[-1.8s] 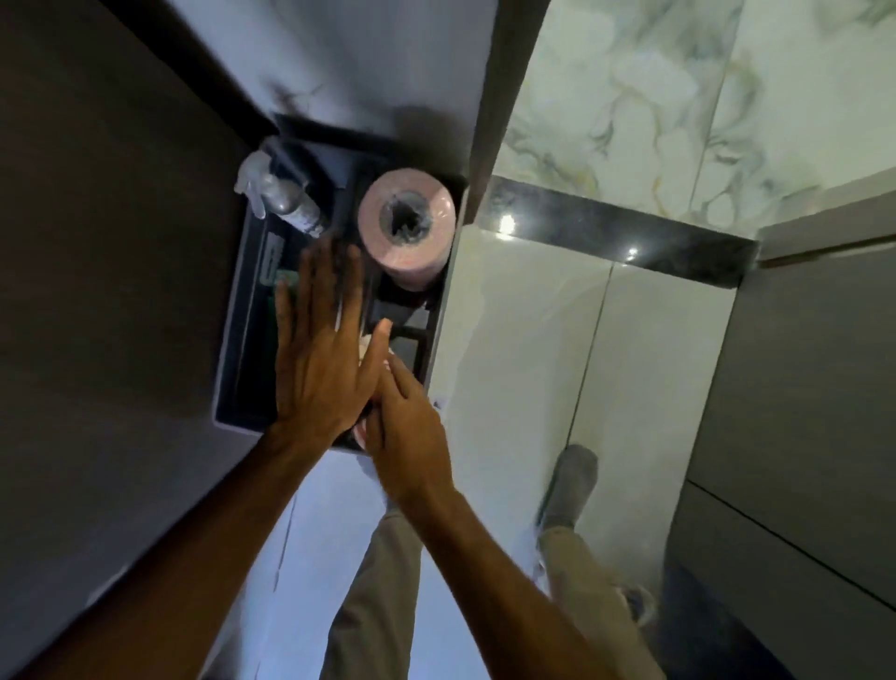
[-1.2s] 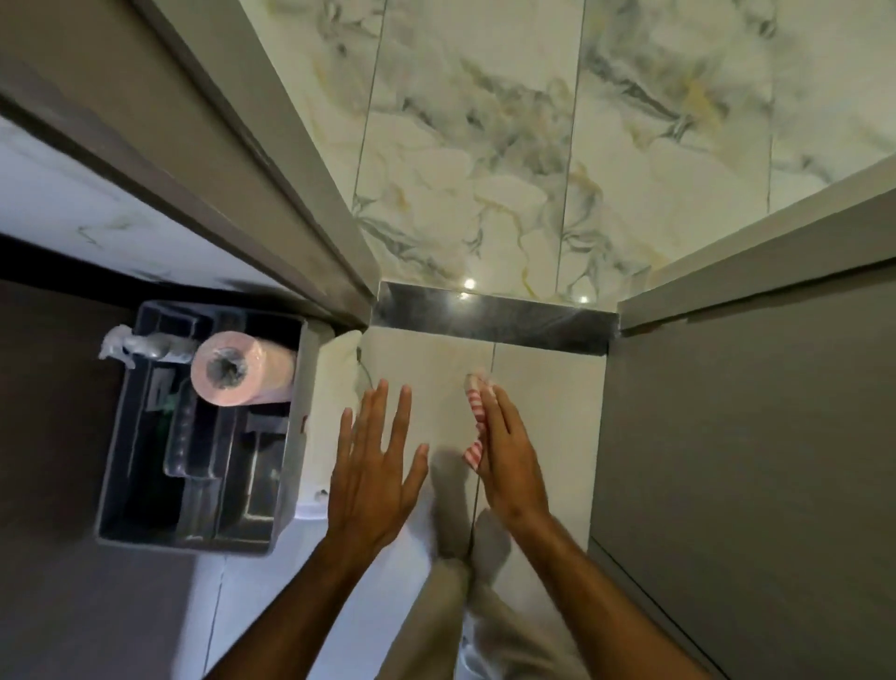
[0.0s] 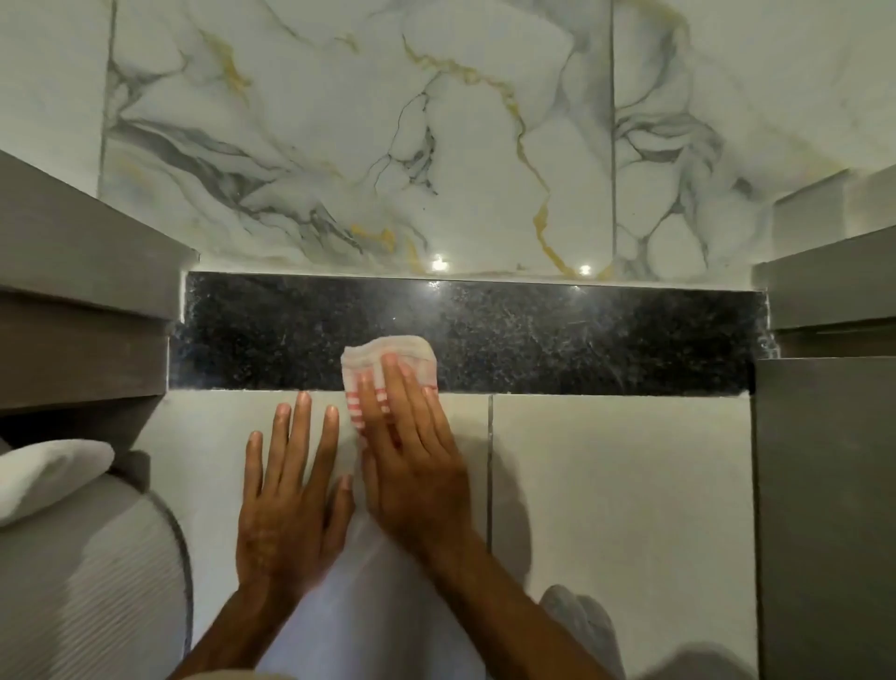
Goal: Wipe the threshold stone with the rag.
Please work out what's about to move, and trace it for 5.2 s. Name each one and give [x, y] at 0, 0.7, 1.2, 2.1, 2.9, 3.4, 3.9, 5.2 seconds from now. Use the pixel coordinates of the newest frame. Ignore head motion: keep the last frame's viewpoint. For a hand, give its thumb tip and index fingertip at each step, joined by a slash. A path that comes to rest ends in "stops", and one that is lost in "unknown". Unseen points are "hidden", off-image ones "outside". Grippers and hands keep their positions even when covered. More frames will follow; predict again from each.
pink and white striped rag: [389, 381] [415, 309] [365, 293] [290, 327] [343, 342] [444, 359] [522, 330] [699, 306]
left hand: [341, 472]/[320, 413] [346, 469]/[325, 407] [323, 461]/[280, 411] [291, 467]/[225, 431] [304, 460]/[251, 416] [429, 448]/[394, 389] [446, 466]/[425, 402] [450, 461]/[431, 395]
right hand: [370, 423]/[378, 367] [381, 343]/[411, 280] [339, 330]/[355, 264] [298, 375]/[273, 310] [330, 386]/[334, 323] [438, 393]/[447, 339] [507, 368]/[529, 311] [649, 322]/[707, 280]

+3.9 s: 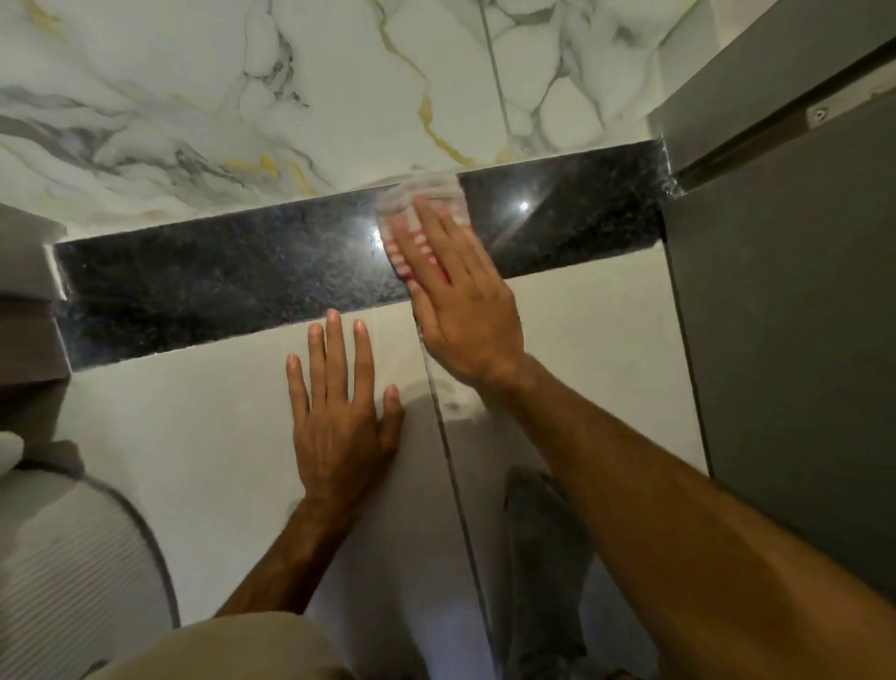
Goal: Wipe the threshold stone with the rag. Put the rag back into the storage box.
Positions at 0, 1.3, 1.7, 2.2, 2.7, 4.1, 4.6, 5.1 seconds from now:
pink and white striped rag: [423, 224] [592, 160] [604, 197] [551, 201] [524, 227] [98, 307] [146, 339] hidden
left hand: [386, 380]/[349, 323] [389, 374]/[352, 314] [390, 373]/[352, 314] [328, 409]/[291, 360] [280, 415]/[228, 371] [223, 452]/[138, 433] [225, 443]/[146, 426] unknown
right hand: [419, 266]/[426, 202] [550, 189]/[595, 132] [546, 217]/[592, 178] [500, 225]/[545, 179] [466, 252]/[518, 206] [131, 373]/[82, 309] [195, 401]/[130, 349] unknown

